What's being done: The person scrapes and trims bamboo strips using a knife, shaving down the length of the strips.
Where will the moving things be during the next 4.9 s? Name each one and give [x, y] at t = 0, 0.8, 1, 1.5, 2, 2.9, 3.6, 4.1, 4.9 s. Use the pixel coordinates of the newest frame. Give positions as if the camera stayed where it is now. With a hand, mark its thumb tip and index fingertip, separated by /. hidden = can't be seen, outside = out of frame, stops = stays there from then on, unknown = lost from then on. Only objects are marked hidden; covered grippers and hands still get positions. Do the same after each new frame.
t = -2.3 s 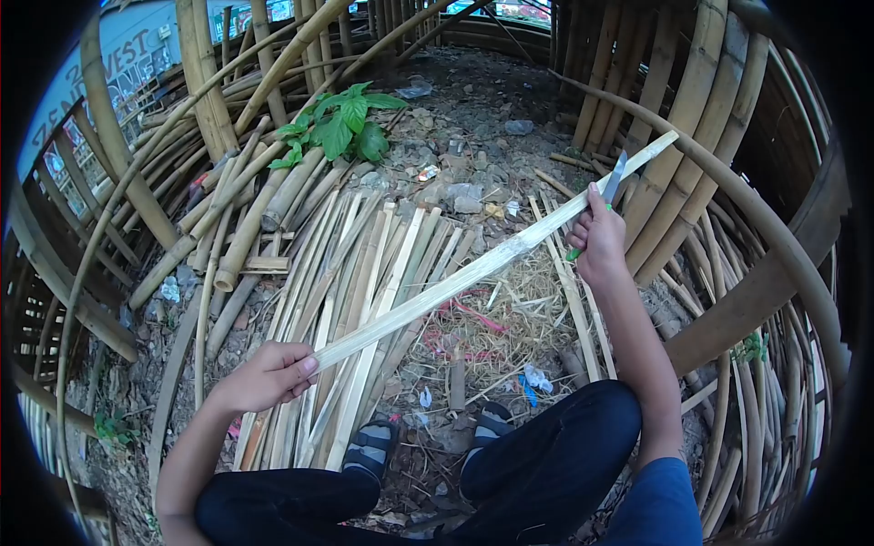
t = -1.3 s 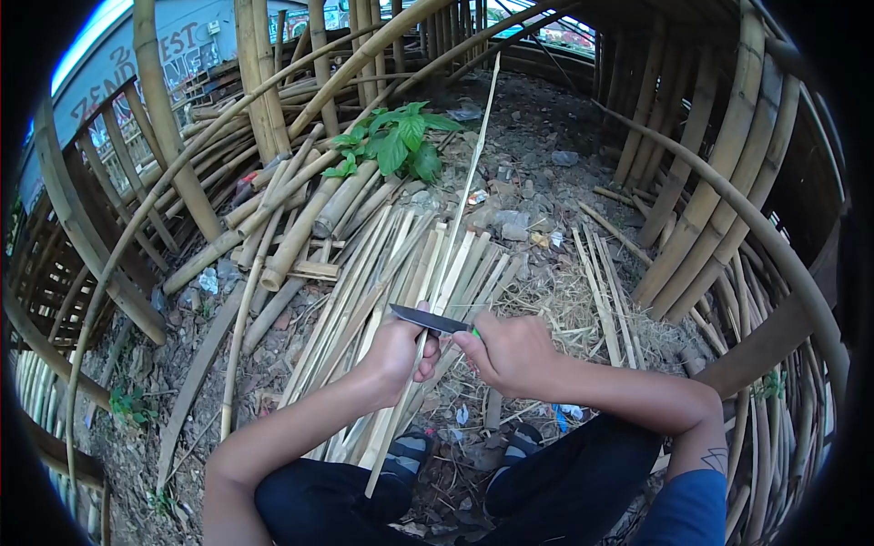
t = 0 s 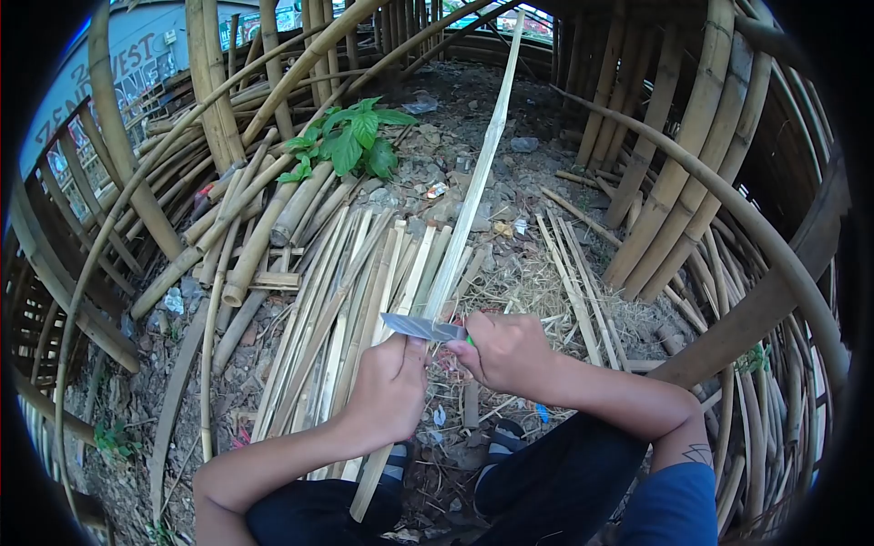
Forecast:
long pale bamboo strip: [452, 259] [462, 274] [470, 267] [471, 289] [479, 280] [484, 285] [501, 310] [479, 295] [499, 299]
green-handled knife: [453, 334] [459, 340] [481, 297] [461, 343] [468, 334] [499, 296] [534, 260] [495, 301] [531, 266]
left hand: [418, 331]/[425, 363] [423, 337]/[429, 375] [425, 345]/[426, 382] [432, 347]/[438, 382] [432, 348]/[434, 384] [433, 359]/[428, 396] [438, 388]/[421, 413] [428, 366]/[422, 403] [432, 385]/[415, 422]
right hand: [444, 349]/[473, 340] [451, 352]/[483, 343] [474, 313]/[503, 306] [455, 358]/[481, 351] [459, 350]/[497, 334] [500, 303]/[514, 316] [533, 266]/[547, 281] [490, 313]/[512, 320] [535, 273]/[547, 290]

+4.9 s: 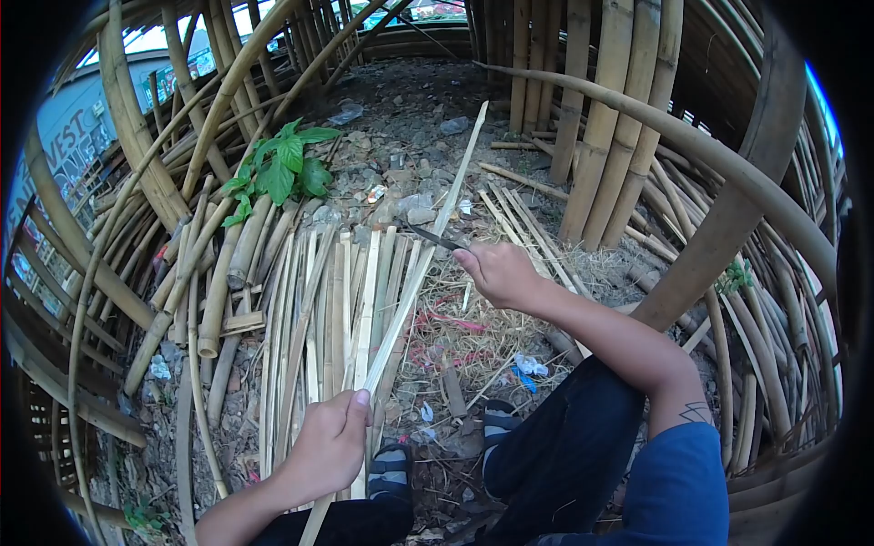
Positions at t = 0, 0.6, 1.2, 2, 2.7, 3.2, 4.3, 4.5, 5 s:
long pale bamboo strip: [412, 291] [409, 292] [397, 286] [385, 289] [404, 294] [422, 305] [383, 311] [382, 315] [389, 300]
green-handled knife: [453, 247] [465, 225] [516, 209] [426, 251] [455, 231] [512, 205] [412, 292] [405, 305] [414, 296]
left hand: [364, 390]/[365, 427] [372, 382]/[368, 414] [348, 387]/[350, 425] [358, 389]/[346, 420] [368, 396]/[354, 424] [373, 404]/[360, 435] [355, 376]/[367, 419] [357, 380]/[365, 419] [361, 377]/[363, 412]
right hand: [456, 253]/[478, 265] [462, 222]/[478, 249] [512, 204]/[521, 236] [425, 265]/[454, 276] [455, 238]/[479, 254] [509, 206]/[518, 238] [414, 304]/[436, 318] [407, 312]/[434, 324] [416, 307]/[442, 319]

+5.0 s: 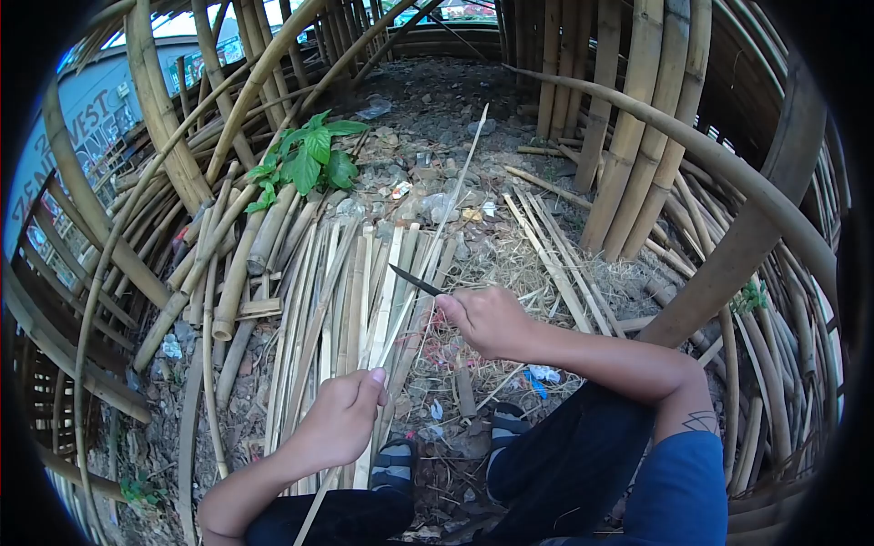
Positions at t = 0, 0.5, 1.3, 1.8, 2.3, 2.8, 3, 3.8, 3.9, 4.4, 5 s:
long pale bamboo strip: [412, 293] [413, 296] [429, 305] [415, 304] [416, 282] [422, 291] [427, 284] [445, 294] [442, 296] [448, 293] [414, 263]
green-handled knife: [437, 292] [459, 251] [503, 212] [433, 293] [428, 324] [424, 338] [434, 324] [488, 231] [492, 233] [546, 231] [505, 209]
left hand: [379, 367]/[378, 403] [379, 374]/[379, 409] [378, 396]/[375, 428] [401, 369]/[394, 392] [409, 364]/[403, 379] [410, 369]/[407, 379] [409, 368]/[403, 384] [417, 386]/[412, 399] [413, 380]/[408, 393] [401, 393]/[396, 407] [348, 307]/[415, 339]
right hand: [438, 303]/[463, 317] [455, 271]/[480, 285] [502, 220]/[522, 245] [441, 301]/[463, 314] [424, 335]/[455, 325] [422, 349]/[452, 340] [431, 332]/[458, 323] [496, 237]/[514, 252] [494, 229]/[507, 261] [545, 223]/[555, 249] [484, 206]/[493, 244]

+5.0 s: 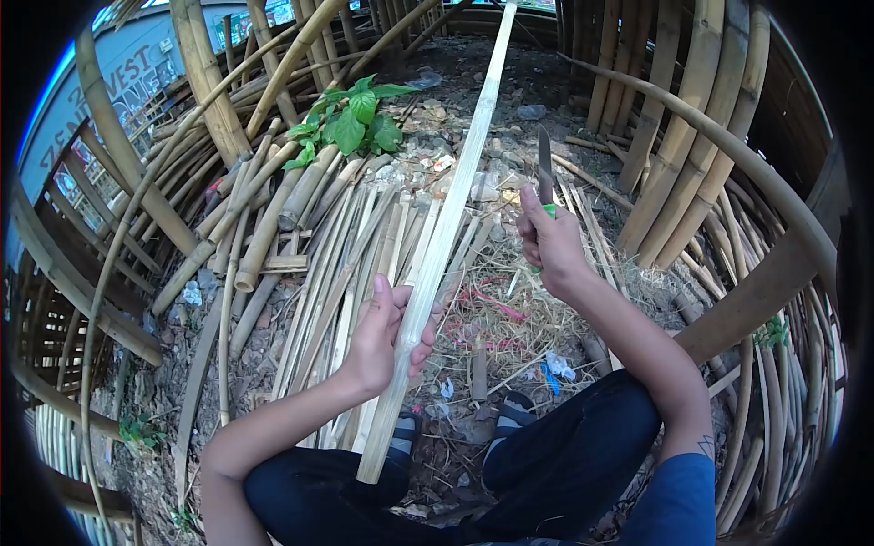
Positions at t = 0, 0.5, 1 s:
long pale bamboo strip: [447, 232] [474, 215] [389, 194]
green-handled knife: [548, 191] [493, 207] [489, 260]
left hand: [372, 269]/[436, 311] [377, 253]/[428, 261] [311, 251]/[312, 223]
right hand: [526, 184]/[531, 225] [457, 226]/[463, 243] [477, 270]/[480, 274]

